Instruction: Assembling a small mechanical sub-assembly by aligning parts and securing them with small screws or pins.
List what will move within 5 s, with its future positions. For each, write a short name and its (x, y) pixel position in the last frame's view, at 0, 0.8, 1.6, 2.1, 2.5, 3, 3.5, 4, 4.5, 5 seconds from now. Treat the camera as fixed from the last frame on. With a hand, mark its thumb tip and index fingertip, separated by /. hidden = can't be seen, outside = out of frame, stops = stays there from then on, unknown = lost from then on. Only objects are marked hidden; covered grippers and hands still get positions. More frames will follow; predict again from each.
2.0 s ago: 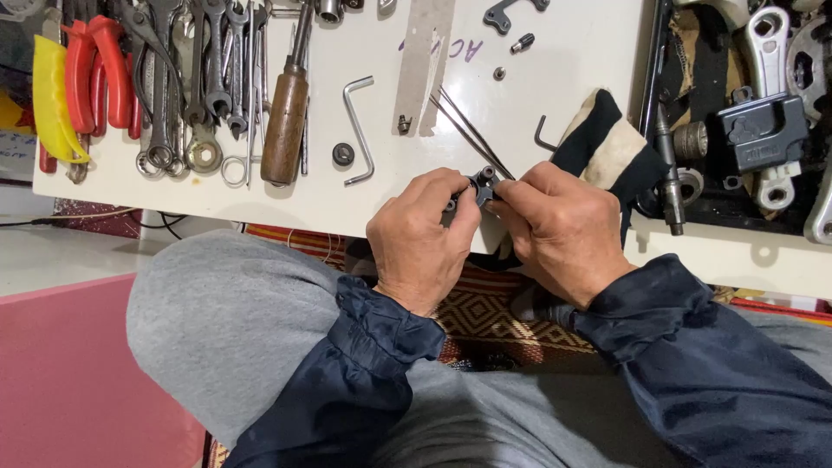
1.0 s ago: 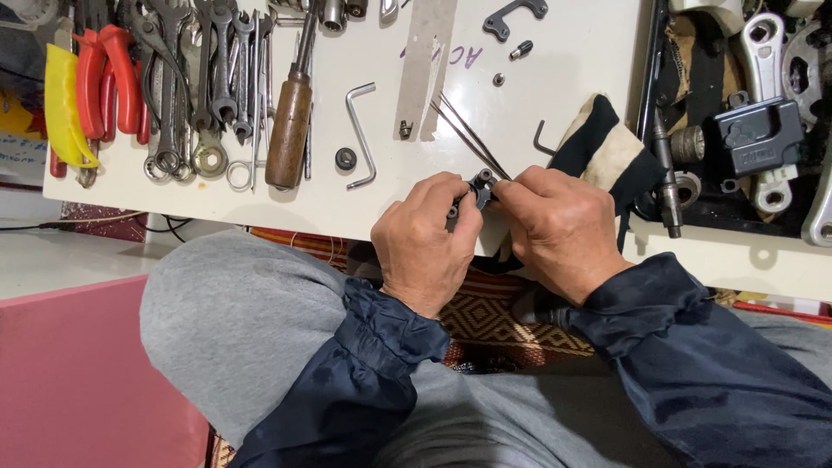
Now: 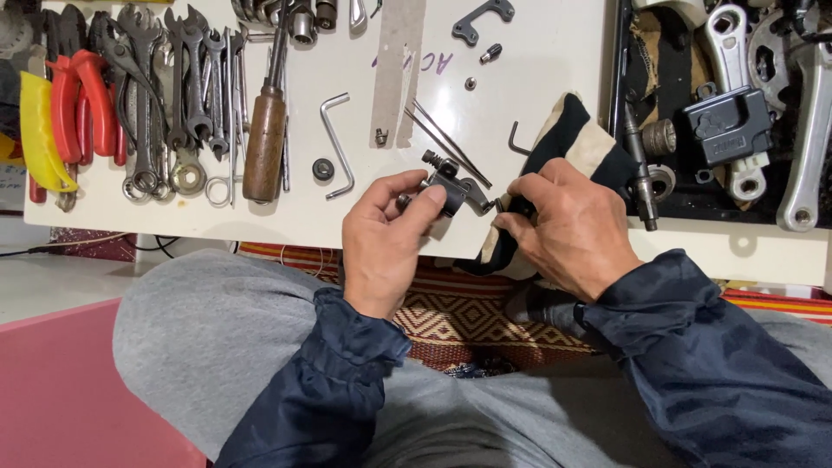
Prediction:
black brake caliper body: (442, 190) (431, 188) (432, 177) (452, 176) (450, 187) (442, 203) (452, 246) (482, 278) (477, 239) (470, 233)
long dark hex key: (502, 203) (508, 205) (518, 181) (489, 186) (491, 202) (475, 214) (473, 261) (502, 297) (522, 241) (502, 253)
left hand: (439, 191)/(426, 177) (406, 180)/(423, 188) (409, 179)/(419, 182) (434, 188)/(436, 168) (436, 197)/(452, 178) (432, 183)/(438, 208) (463, 200)/(451, 253) (507, 236)/(457, 263) (492, 200)/(465, 233) (483, 206)/(481, 228)
right hand: (508, 216)/(514, 194) (507, 215)/(517, 217) (527, 188)/(526, 175) (496, 200)/(493, 192) (500, 214)/(496, 206) (477, 229)/(469, 261) (485, 276)/(524, 281) (528, 286)/(520, 270) (536, 256)/(522, 269) (505, 269)/(493, 283)

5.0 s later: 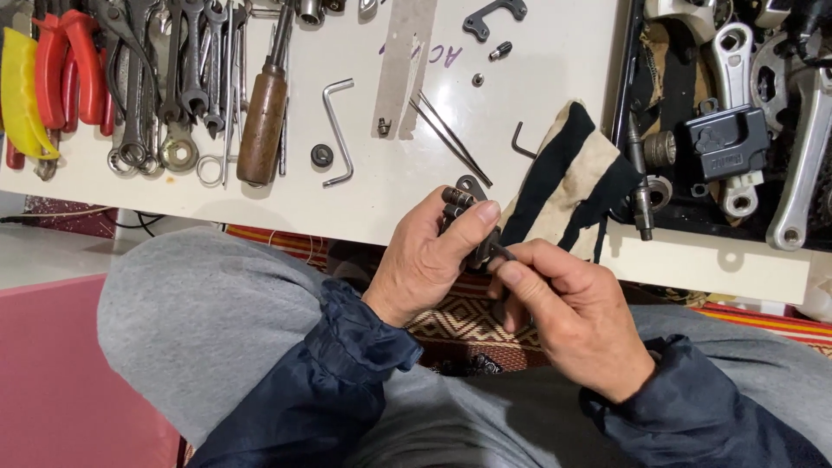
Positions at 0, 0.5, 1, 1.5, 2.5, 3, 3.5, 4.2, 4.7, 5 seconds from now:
black brake caliper body: (473, 231) (480, 280) (446, 211) (430, 196) (429, 195) (432, 196) stops
dark metal lever arm: (471, 189) (471, 189) (471, 189) (471, 189) (437, 190) (436, 191) hidden hidden (451, 191) (450, 191)
long dark hex key: (506, 254) (499, 295) (537, 217) (522, 198) (557, 196) hidden hidden hidden hidden hidden
left hand: (490, 205)/(484, 227) (512, 250)/(487, 288) (487, 209)/(456, 224) (459, 204)/(409, 184) (424, 194)/(426, 192) (421, 194)/(424, 187) (420, 199)/(424, 186) (422, 207)/(427, 181) (423, 207)/(426, 181) (417, 204)/(424, 182)
right hand: (505, 270)/(492, 283) (515, 305)/(514, 292) (551, 228)/(547, 217) (530, 207)/(550, 207) (437, 200)/(437, 193) (433, 195)/(435, 193) (433, 192)/(439, 193) (432, 199)/(446, 196) (463, 197)/(456, 185) (461, 196)/(453, 183)

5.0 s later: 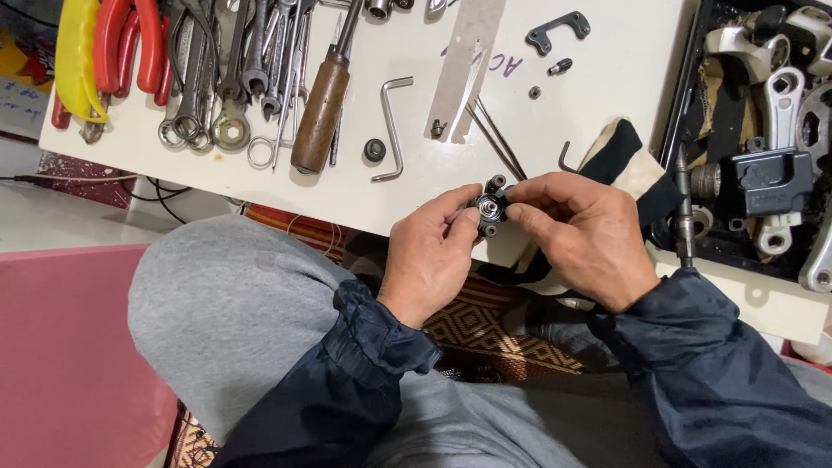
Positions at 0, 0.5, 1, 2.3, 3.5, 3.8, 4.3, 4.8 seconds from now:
round black cap nut: (374, 151) (374, 151) (374, 151) (487, 205) (498, 205) (495, 205) (491, 213) (474, 213)
left hand: (469, 210)/(474, 187) (389, 177)/(374, 154) (390, 163)/(365, 130) (494, 207)/(491, 177) (504, 220)/(499, 184) (502, 222)/(494, 179) (501, 220)/(498, 194) (485, 229)/(485, 181)
right hand: (515, 205)/(508, 192) (515, 204)/(510, 192) (522, 215)/(515, 209) (520, 219)/(509, 214) (514, 199)/(506, 214) (515, 199)/(508, 205) (508, 205)/(505, 210) (511, 214)/(508, 201)

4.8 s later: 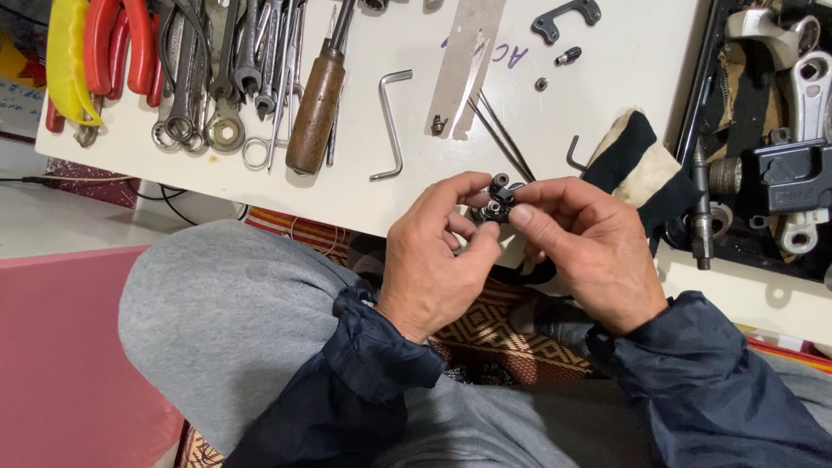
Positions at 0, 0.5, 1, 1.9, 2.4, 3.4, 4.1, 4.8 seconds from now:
round black cap nut: (477, 214) hidden hidden (508, 212) (510, 208) (494, 204) stops
left hand: (489, 231)/(489, 181) (469, 197)/(484, 181) (499, 205)/(505, 200) (503, 203)/(502, 208) (466, 190)/(470, 180) (460, 202)/(479, 192) (459, 197)/(477, 191) (467, 200)/(479, 193)
right hand: (516, 215)/(513, 200) (521, 212)/(516, 201) (520, 217)/(513, 201) (505, 230)/(509, 197) (509, 225)/(510, 191) (492, 219)/(496, 186) (491, 217)/(500, 187) (492, 220)/(501, 193)

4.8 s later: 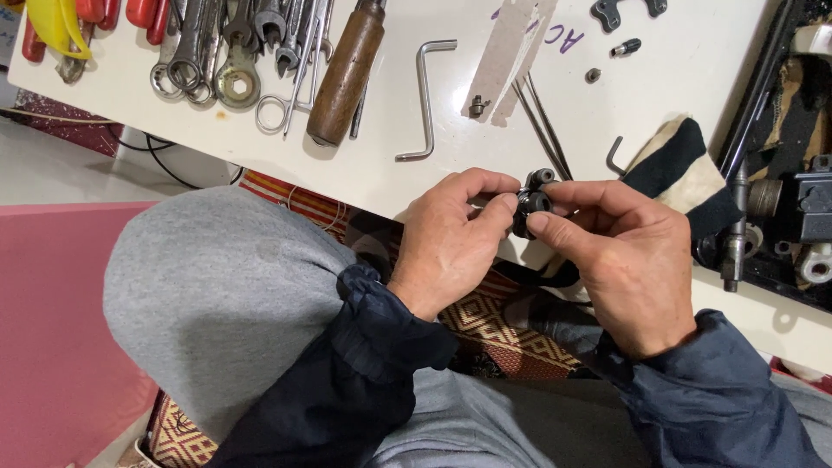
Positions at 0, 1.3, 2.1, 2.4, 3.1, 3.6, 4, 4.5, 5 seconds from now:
left hand: (509, 197)/(519, 190) (520, 201)/(525, 188) (505, 195)/(521, 185) (504, 196)/(521, 186) (499, 209)/(527, 182) (512, 206)/(529, 184) (512, 196)/(529, 184) (531, 199)/(532, 188) (533, 201)/(534, 190)
right hand: (532, 221)/(545, 193) (539, 213)/(548, 196) (552, 211)/(553, 209) (551, 218)/(550, 212) (560, 203)/(549, 200) (558, 207)/(547, 204) (560, 197)/(547, 202) (555, 208)/(556, 201) (558, 216)/(558, 204)

